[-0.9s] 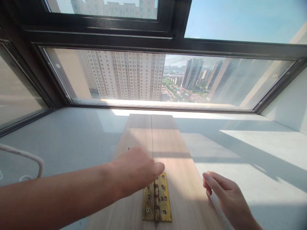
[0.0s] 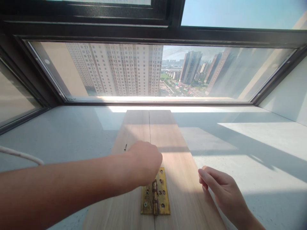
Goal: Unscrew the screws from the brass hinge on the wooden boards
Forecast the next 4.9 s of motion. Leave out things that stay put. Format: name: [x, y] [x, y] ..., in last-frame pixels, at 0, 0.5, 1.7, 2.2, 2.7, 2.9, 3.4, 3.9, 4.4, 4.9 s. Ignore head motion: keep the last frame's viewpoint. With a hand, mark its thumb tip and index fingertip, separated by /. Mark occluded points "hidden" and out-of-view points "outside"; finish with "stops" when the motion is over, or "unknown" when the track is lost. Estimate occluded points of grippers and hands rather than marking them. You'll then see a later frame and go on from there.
small black-handled screwdriver: hidden hidden hidden hidden hidden [147, 174] [143, 165] hidden hidden hidden
left hand: [145, 174]/[143, 176] [141, 167]/[139, 179] [141, 171]/[142, 179] [143, 176]/[145, 172] [133, 170]/[135, 178] [134, 169]/[131, 176] [137, 164]/[132, 171] [135, 165]/[134, 175] [137, 164]/[142, 171] [132, 171]/[144, 170]
right hand: [201, 172]/[206, 191] [201, 172]/[207, 191] [201, 176]/[207, 195] [199, 176]/[206, 195] [200, 177]/[208, 197] [200, 177]/[207, 197] [200, 178]/[208, 198] [200, 178]/[208, 198] stops

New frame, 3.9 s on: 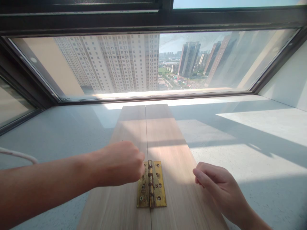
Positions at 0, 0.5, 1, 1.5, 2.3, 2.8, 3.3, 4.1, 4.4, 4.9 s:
small black-handled screwdriver: hidden hidden hidden hidden [144, 168] [144, 168] [144, 167] [142, 164] [141, 162] hidden
left hand: [129, 160]/[127, 170] [131, 159]/[136, 166] [126, 166]/[138, 165] [135, 163]/[136, 169] [145, 162]/[133, 168] [132, 162]/[129, 172] [142, 162]/[133, 168] [133, 161]/[133, 170] [136, 158]/[134, 162] [137, 162]/[131, 169]
right hand: [195, 169]/[204, 188] [195, 170]/[203, 188] [195, 171]/[204, 190] [196, 171]/[204, 189] [194, 171]/[204, 191] [196, 174]/[205, 193] [194, 173]/[203, 192] [195, 175]/[204, 194] [194, 175]/[202, 194] [195, 177]/[204, 196]

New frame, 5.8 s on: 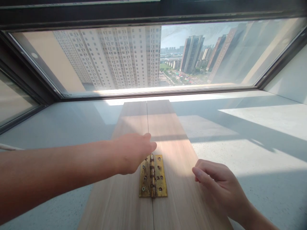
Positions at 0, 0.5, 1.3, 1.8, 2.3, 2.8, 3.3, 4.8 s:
left hand: [131, 159]/[143, 157] [134, 154]/[127, 161] [129, 152]/[137, 158] [134, 158]/[129, 163] [130, 156]/[138, 161] [139, 152]/[137, 159] [128, 153]/[135, 159] [134, 154]/[134, 163]

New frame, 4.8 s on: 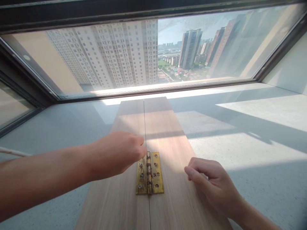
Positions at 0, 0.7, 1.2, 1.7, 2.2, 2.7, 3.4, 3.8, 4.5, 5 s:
small black-handled screwdriver: [143, 157] [136, 154] [138, 147] [138, 148] [142, 148] [141, 146] [134, 137] [102, 137] [124, 155] [129, 154]
small dark metal screw: [142, 158] [142, 158] hidden hidden hidden hidden [136, 154] [127, 147] hidden hidden
left hand: [130, 152]/[129, 161] [129, 152]/[125, 154] [144, 148]/[138, 145] [143, 153]/[130, 153] [142, 155]/[139, 154] [141, 152]/[148, 145] [143, 134]/[124, 142] [111, 132]/[99, 147] [129, 154]/[127, 158] [136, 155]/[128, 157]
right hand: [187, 167]/[197, 185] [186, 165]/[196, 183] [143, 158]/[148, 156] [146, 156]/[149, 162] [148, 158]/[149, 159] [146, 156]/[148, 159] [143, 156]/[143, 160] [131, 140]/[133, 144] [175, 148]/[175, 153] [174, 151]/[176, 158]

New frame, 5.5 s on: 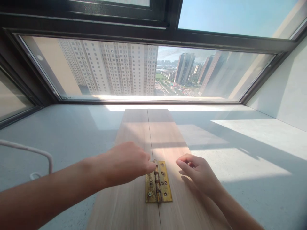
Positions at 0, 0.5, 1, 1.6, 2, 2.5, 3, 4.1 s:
small black-handled screwdriver: [149, 176] [150, 176] [149, 173] [149, 171] [149, 169] [150, 172] [151, 175] hidden
left hand: [139, 165]/[140, 172] [149, 171]/[143, 171] [147, 171]/[142, 179] [156, 171]/[154, 167] [145, 166]/[145, 163] [142, 163]/[144, 169] [144, 167]/[142, 169] [168, 136]/[169, 132]
right hand: [178, 161]/[179, 170] [177, 163]/[179, 172] [179, 164]/[181, 174] [180, 166]/[182, 178] [180, 168]/[181, 179] [180, 168]/[181, 180] [182, 169]/[183, 181] [153, 161]/[150, 163]

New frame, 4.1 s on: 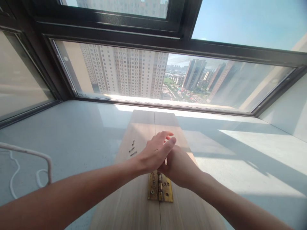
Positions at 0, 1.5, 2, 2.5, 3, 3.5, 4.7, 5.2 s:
small black-handled screwdriver: hidden [155, 170] [153, 169] [152, 169] [150, 168] hidden [154, 164] [150, 162]
left hand: [175, 139]/[175, 136] [125, 144]/[129, 148] [125, 144]/[128, 149] [125, 145]/[129, 149] [126, 146]/[128, 149] [126, 147]/[128, 150] stops
right hand: [159, 161]/[155, 163] [153, 176]/[155, 169] unknown

